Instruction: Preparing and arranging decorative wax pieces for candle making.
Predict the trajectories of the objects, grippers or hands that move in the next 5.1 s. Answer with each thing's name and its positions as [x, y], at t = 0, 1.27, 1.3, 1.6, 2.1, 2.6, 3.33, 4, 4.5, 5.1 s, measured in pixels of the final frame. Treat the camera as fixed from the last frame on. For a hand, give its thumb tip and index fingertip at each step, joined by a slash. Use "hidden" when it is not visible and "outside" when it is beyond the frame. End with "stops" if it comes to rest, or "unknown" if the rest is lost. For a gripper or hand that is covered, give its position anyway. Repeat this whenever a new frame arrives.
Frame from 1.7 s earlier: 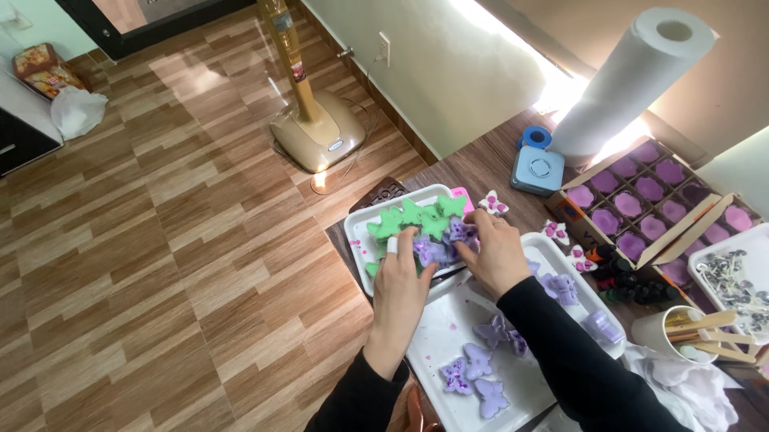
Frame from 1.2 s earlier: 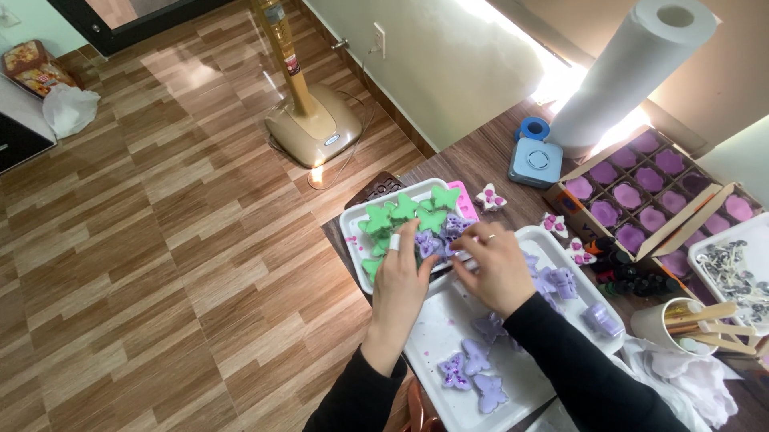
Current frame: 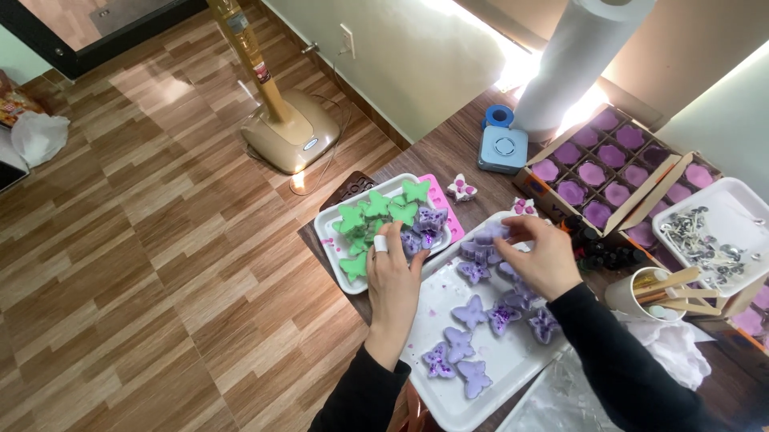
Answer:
plain lavender wax butterfly: [514, 233] [463, 209] stops
plain lavender wax butterfly: [482, 247] [482, 246] [483, 246] [481, 242] [487, 222] [486, 197] stops
plain lavender wax butterfly: [470, 314] [470, 314] [470, 314] [470, 314] [469, 311] [470, 312] [464, 284] [473, 208] hidden hidden
plain lavender wax butterfly: hidden hidden hidden hidden hidden hidden hidden hidden [522, 293] [517, 308]
left hand: [425, 251]/[398, 221] [462, 303]/[447, 272] [462, 306]/[447, 274] [473, 304]/[450, 265] [459, 327]/[458, 293] [463, 327]/[467, 288] [463, 305]/[455, 261] [459, 215]/[466, 190] [480, 282]/[485, 254] [519, 328]/[503, 293]
right hand: [498, 244]/[506, 224] [494, 260]/[480, 232] [490, 265]/[479, 231] [478, 249]/[486, 228] [494, 226]/[501, 209] [506, 200]/[498, 186] [497, 255]/[502, 225] [484, 216]/[489, 192] [534, 273]/[507, 252] [531, 300]/[518, 273]

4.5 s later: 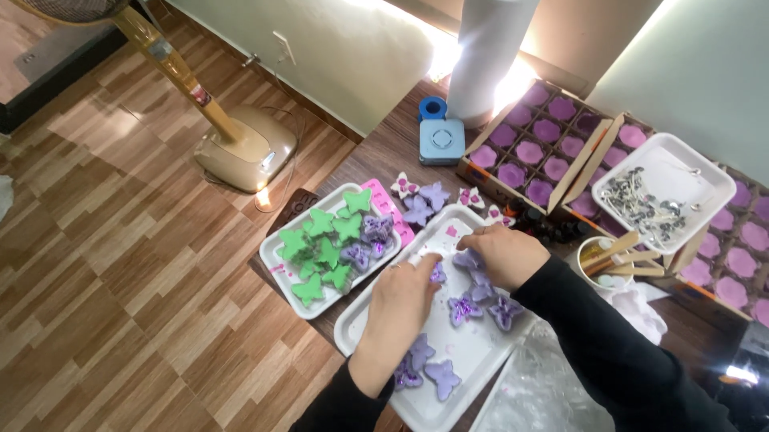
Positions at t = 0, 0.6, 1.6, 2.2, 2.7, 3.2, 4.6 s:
plain lavender wax butterfly: [467, 259] [469, 269] [472, 265] [478, 210] [484, 203] [490, 197] [490, 197]
plain lavender wax butterfly: [481, 286] [477, 302] [475, 306] [454, 217] [468, 197] [462, 198] [462, 198]
plain lavender wax butterfly: [419, 352] [419, 352] [419, 352] [419, 352] [419, 352] hidden [450, 357]
left hand: [433, 285]/[433, 256] [480, 322]/[460, 290] [475, 325]/[457, 297] [458, 235]/[441, 202] [454, 208]/[457, 180] [465, 276]/[467, 260] [438, 406]/[414, 325]
right hand: [488, 264]/[461, 247] [492, 290]/[476, 265] [471, 288]/[471, 253] [482, 227]/[475, 196] [490, 210]/[487, 198] [496, 268]/[487, 263] [469, 392]/[468, 368]

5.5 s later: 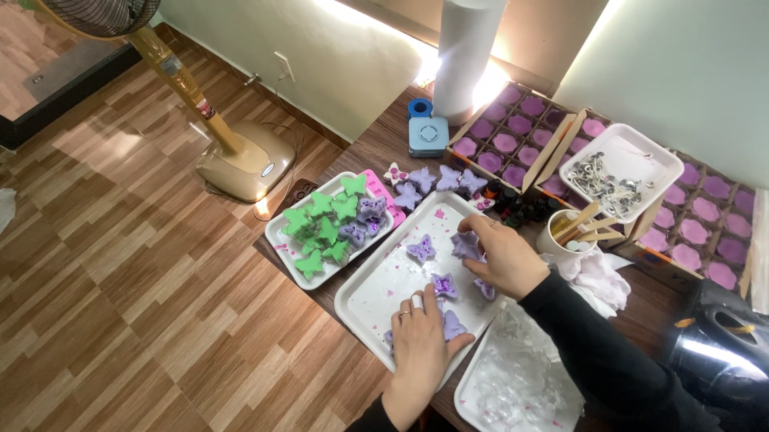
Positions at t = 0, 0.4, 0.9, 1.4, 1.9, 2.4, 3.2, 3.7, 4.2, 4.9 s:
plain lavender wax butterfly: [466, 246] [464, 238] [449, 214] [436, 182] [430, 185] [425, 185] [449, 220] stops
plain lavender wax butterfly: [452, 325] [443, 327] [430, 271] [411, 183] [410, 189] [410, 190] [403, 193] stops
purple wax butterfly with glitter: [390, 340] [390, 340] [390, 340] [390, 340] [390, 340] [390, 340] [390, 340] [402, 326] [403, 317] [337, 240]
purple wax butterfly with glitter: [485, 287] [485, 287] [485, 287] [485, 287] [485, 287] [485, 287] [485, 287] [479, 275] [416, 248] [354, 228]
left hand: [468, 342]/[430, 284] [451, 341]/[426, 279] [442, 288]/[408, 224] [414, 195]/[388, 141] [414, 210]/[396, 159] [395, 196]/[398, 181] [424, 308]/[414, 259] [408, 348]/[396, 311] [410, 333]/[394, 304] [342, 246]/[318, 220]
right hand: [466, 264]/[464, 229] [463, 254]/[462, 223] [448, 232]/[445, 199] [440, 197]/[432, 172] [435, 195]/[425, 169] [435, 191]/[421, 171] [487, 284]/[463, 240] [484, 296]/[470, 249] [417, 266]/[401, 224] [359, 239]/[333, 201]

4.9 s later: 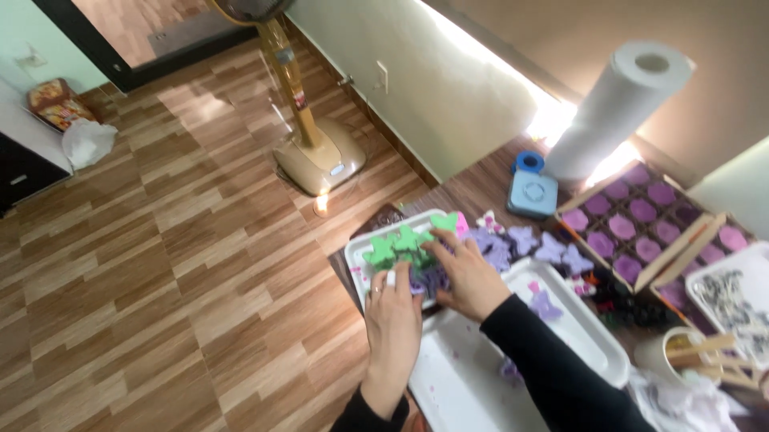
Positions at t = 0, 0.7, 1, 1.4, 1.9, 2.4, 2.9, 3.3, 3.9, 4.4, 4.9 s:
plain lavender wax butterfly: [544, 305] [544, 305] [547, 309] [549, 314] [544, 310] [528, 300] [522, 310] [536, 276] [535, 232] stops
purple wax butterfly with glitter: [502, 313] [502, 313] [502, 313] [516, 318] [452, 314] [398, 293] [392, 288] stops
purple wax butterfly with glitter: [511, 370] [511, 370] [511, 370] [511, 370] [511, 370] [511, 370] [511, 370] [511, 370] [511, 370] [517, 354] [526, 245]
purple wax butterfly with glitter: [437, 278] [439, 274] [453, 273] stops
left hand: [422, 296]/[405, 262] [423, 304]/[403, 267] [465, 328]/[452, 295] [502, 331]/[512, 307] [459, 342]/[447, 299] [406, 310]/[386, 286] [512, 350]/[497, 309] [536, 322]/[522, 275] [520, 320]/[511, 281] [506, 334]/[500, 306] [518, 312]/[507, 278]
right hand: [440, 293]/[425, 245] [438, 300]/[425, 238] [519, 294]/[511, 257] [556, 334]/[542, 306] [556, 333]/[554, 299] [534, 323]/[538, 290] [530, 335]/[530, 306] [535, 300]/[542, 273] [521, 262]/[545, 242] [529, 369]/[522, 338] [515, 256]/[538, 246]

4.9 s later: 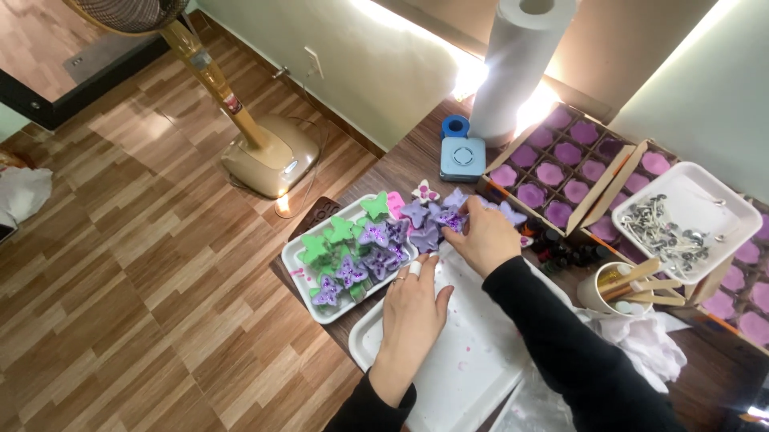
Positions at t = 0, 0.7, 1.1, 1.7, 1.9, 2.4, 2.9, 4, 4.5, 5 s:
left hand: [447, 287]/[432, 256] [441, 291]/[431, 262] [399, 349]/[388, 324] [383, 386]/[331, 345] [383, 384]/[354, 350] [381, 392]/[351, 355] [387, 400]/[344, 358] [427, 391]/[399, 349] [484, 391]/[480, 363] [479, 397]/[478, 377]
right hand: [442, 231]/[463, 216] [459, 239]/[463, 222] [489, 268]/[493, 249] [531, 336]/[537, 316] [537, 348]/[543, 330] [495, 359]/[494, 349] [498, 360]/[499, 350] [500, 353]/[500, 342] [488, 373]/[484, 365] [484, 387]/[479, 375]

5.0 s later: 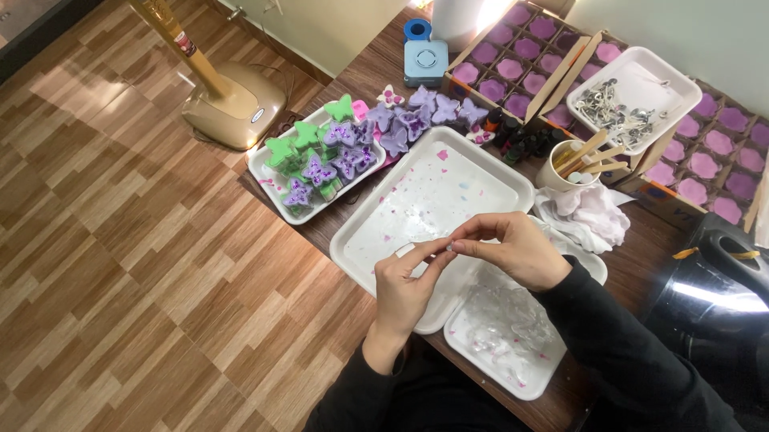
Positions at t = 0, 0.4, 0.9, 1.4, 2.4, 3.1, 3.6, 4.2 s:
left hand: [452, 253]/[449, 236] [437, 250]/[438, 240] [434, 251]/[435, 237] [431, 241]/[429, 228] [427, 241]/[425, 229] [441, 246]/[443, 225] [469, 263]/[470, 234] [466, 272]/[464, 249]
right hand: [456, 248]/[452, 244] [447, 250]/[443, 246] [444, 244]/[439, 245] [458, 228]/[453, 224] [477, 226]/[471, 222] [458, 251]/[458, 241] [500, 259]/[497, 230] [542, 277]/[539, 251]

